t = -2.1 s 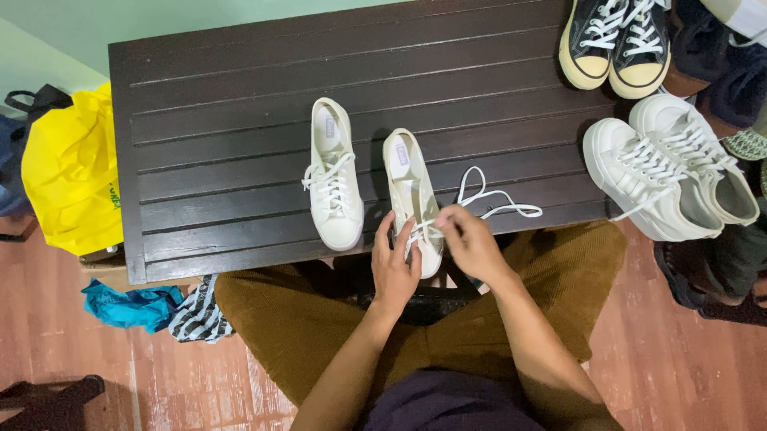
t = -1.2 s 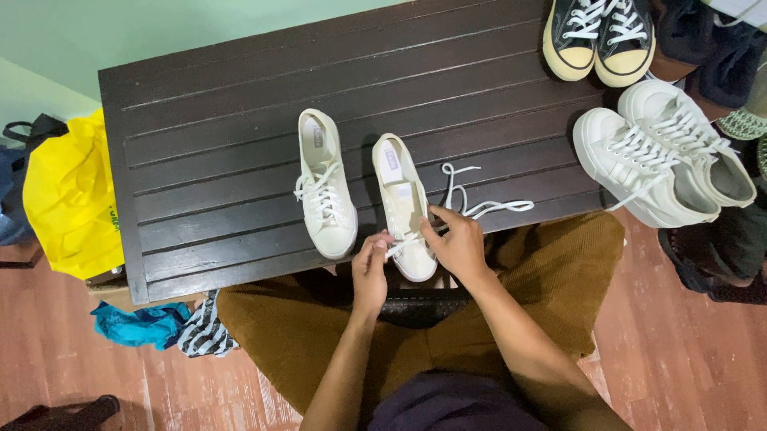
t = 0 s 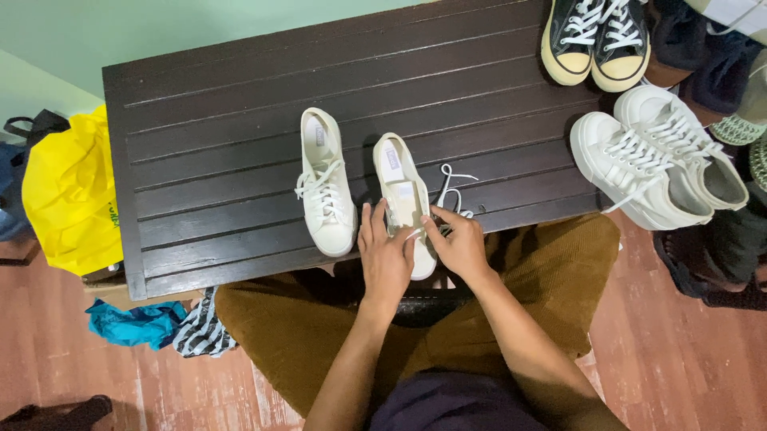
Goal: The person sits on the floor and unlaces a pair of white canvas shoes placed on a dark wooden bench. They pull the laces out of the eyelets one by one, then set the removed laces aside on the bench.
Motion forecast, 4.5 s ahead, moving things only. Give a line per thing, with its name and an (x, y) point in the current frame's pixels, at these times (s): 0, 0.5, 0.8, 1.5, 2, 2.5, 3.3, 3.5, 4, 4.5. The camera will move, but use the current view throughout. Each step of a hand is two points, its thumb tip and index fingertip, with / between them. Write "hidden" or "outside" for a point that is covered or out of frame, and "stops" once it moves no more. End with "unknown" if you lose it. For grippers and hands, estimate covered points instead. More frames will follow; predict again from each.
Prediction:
white shoelace: (441, 206) (366, 227) (412, 226) (390, 233) (413, 232) (439, 209) (448, 195) (446, 196) (444, 287) (412, 256)
left hand: (411, 240)/(412, 233) (272, 228)/(277, 219) (404, 235)/(403, 215) (353, 231)/(369, 230) (404, 242)/(399, 244) (407, 227)/(407, 226) (415, 245)/(412, 230) (418, 253)/(412, 236) (535, 368)/(515, 364) (413, 277)/(414, 258)
right hand: (424, 222)/(429, 210) (430, 222)/(433, 210) (427, 223)/(430, 211) (411, 237)/(424, 197) (417, 234)/(428, 196) (417, 235)/(428, 198) (422, 233)/(429, 199) (420, 233)/(428, 197) (422, 228)/(427, 202) (408, 294)/(400, 296)

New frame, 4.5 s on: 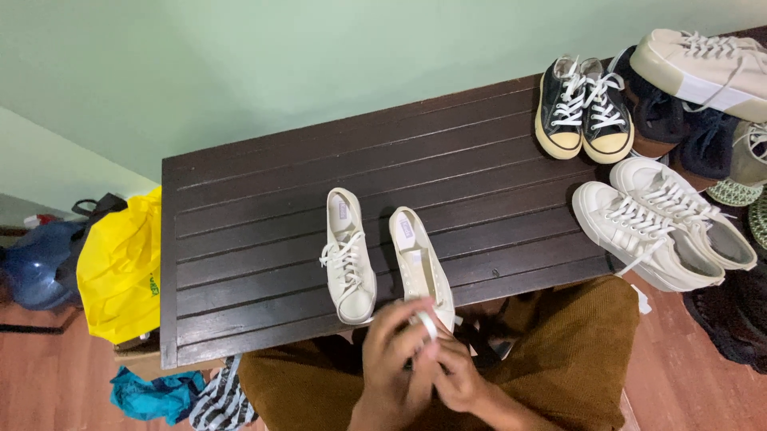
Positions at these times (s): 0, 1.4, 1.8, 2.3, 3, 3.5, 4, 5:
white shoelace: (427, 323) (447, 245) (440, 251) (442, 256) (464, 238) (461, 241) (462, 242) (509, 226)
left hand: (429, 342)/(429, 325) (425, 329)/(424, 314) (425, 325)/(425, 316) (427, 321)/(426, 313) (431, 304)/(429, 292) (436, 306)/(437, 300) (438, 307)/(437, 299) (394, 310)/(386, 296)
right hand: (426, 361)/(419, 364) (429, 313)/(416, 278) (428, 323)/(422, 312) (454, 304)/(454, 300) (453, 306)/(455, 280) (443, 329)/(439, 327) (441, 337)/(445, 323) (576, 231)/(584, 224)

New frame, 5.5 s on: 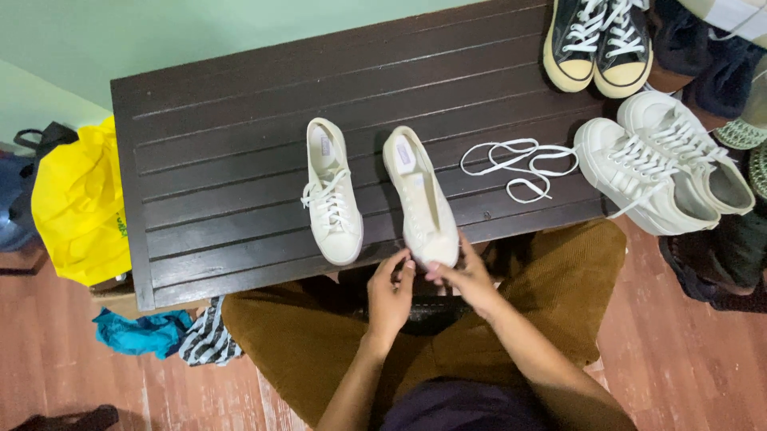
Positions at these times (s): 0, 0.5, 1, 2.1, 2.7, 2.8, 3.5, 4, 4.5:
white canvas shoe: (421, 198) (426, 160) stops
white canvas shoe: (332, 193) (331, 192) (404, 228) (397, 224) (403, 223) (404, 221) stops
white shoelace: (327, 198) (327, 198) (327, 198) (390, 228) (402, 232) (403, 233) (407, 229) (406, 236) (428, 223)
left hand: (410, 263)/(407, 252) (357, 216)/(308, 194) (407, 249)/(385, 238) (379, 227)/(377, 224) (386, 222)/(382, 211) (391, 220)/(385, 209) (396, 224)/(390, 207) (395, 224)/(390, 207) (389, 228)/(383, 212)
right hand: (428, 264)/(457, 233) (455, 218)/(478, 194) (458, 219)/(483, 196) (397, 228)/(395, 224) (418, 224)/(427, 234) (416, 224)/(425, 235) (425, 221)/(419, 224) (416, 228)/(410, 230) (502, 198)/(499, 208)

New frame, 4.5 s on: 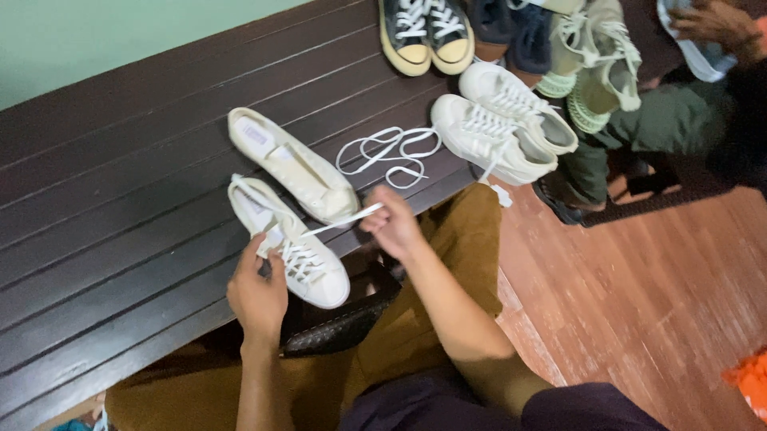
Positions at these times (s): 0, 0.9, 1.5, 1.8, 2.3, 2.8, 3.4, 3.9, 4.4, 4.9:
white canvas shoe: (289, 243) (275, 249) (270, 251) (271, 251) (275, 250) (272, 252) (275, 252) (280, 257) (266, 255) (270, 256)
white shoelace: (314, 237) (302, 245) (287, 261) (285, 265) (278, 267) (259, 263) (265, 261) (288, 253) (301, 247) (270, 271)
left hand: (270, 256)/(260, 240) (274, 260)/(277, 255) (258, 265)/(270, 263) (264, 272)/(273, 272) (241, 279)/(256, 267) (198, 276)/(164, 274) (275, 269)/(254, 246) (274, 270)/(262, 251) (238, 275)/(252, 258) (185, 286)/(255, 269)
right hand: (378, 191)/(379, 202) (351, 213)/(352, 194) (295, 255)/(301, 237) (298, 259)/(298, 246) (296, 257)/(295, 248) (292, 262)/(293, 249) (259, 265)/(266, 263) (330, 226)/(322, 228) (374, 184)/(380, 162) (287, 311)/(291, 243)

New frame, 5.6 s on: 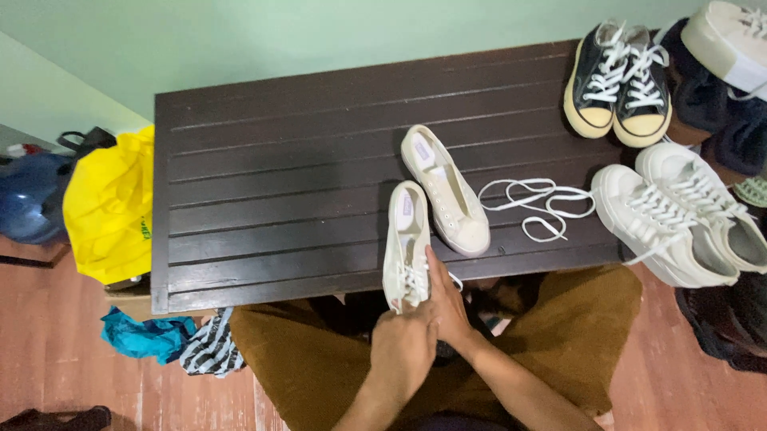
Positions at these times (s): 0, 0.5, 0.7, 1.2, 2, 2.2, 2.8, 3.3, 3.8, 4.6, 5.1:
white canvas shoe: (407, 249) (408, 253) (415, 258) (423, 251) (416, 260) stops
white shoelace: (413, 280) (423, 292) (434, 296) (441, 287) (431, 293) (415, 299) (397, 277) (424, 272) (419, 269) (421, 278) (416, 273)
left hand: (436, 322)/(430, 316) (482, 364)/(476, 312) (485, 358)/(502, 322) (482, 357)/(519, 335) (485, 353)/(508, 338) (442, 346)/(450, 313) (362, 266)/(359, 246) (425, 260)/(402, 231) (420, 264)/(403, 250) (411, 268)/(400, 261) (415, 284)/(417, 256)
right hand: (400, 303)/(430, 246) (397, 308)/(435, 249) (403, 296)/(446, 243) (415, 277)/(446, 238) (408, 284)/(428, 252) (410, 276)/(436, 249) (409, 273)/(429, 243) (418, 275)/(438, 235) (419, 262)/(433, 239) (432, 259)/(437, 244) (425, 276)/(416, 258)

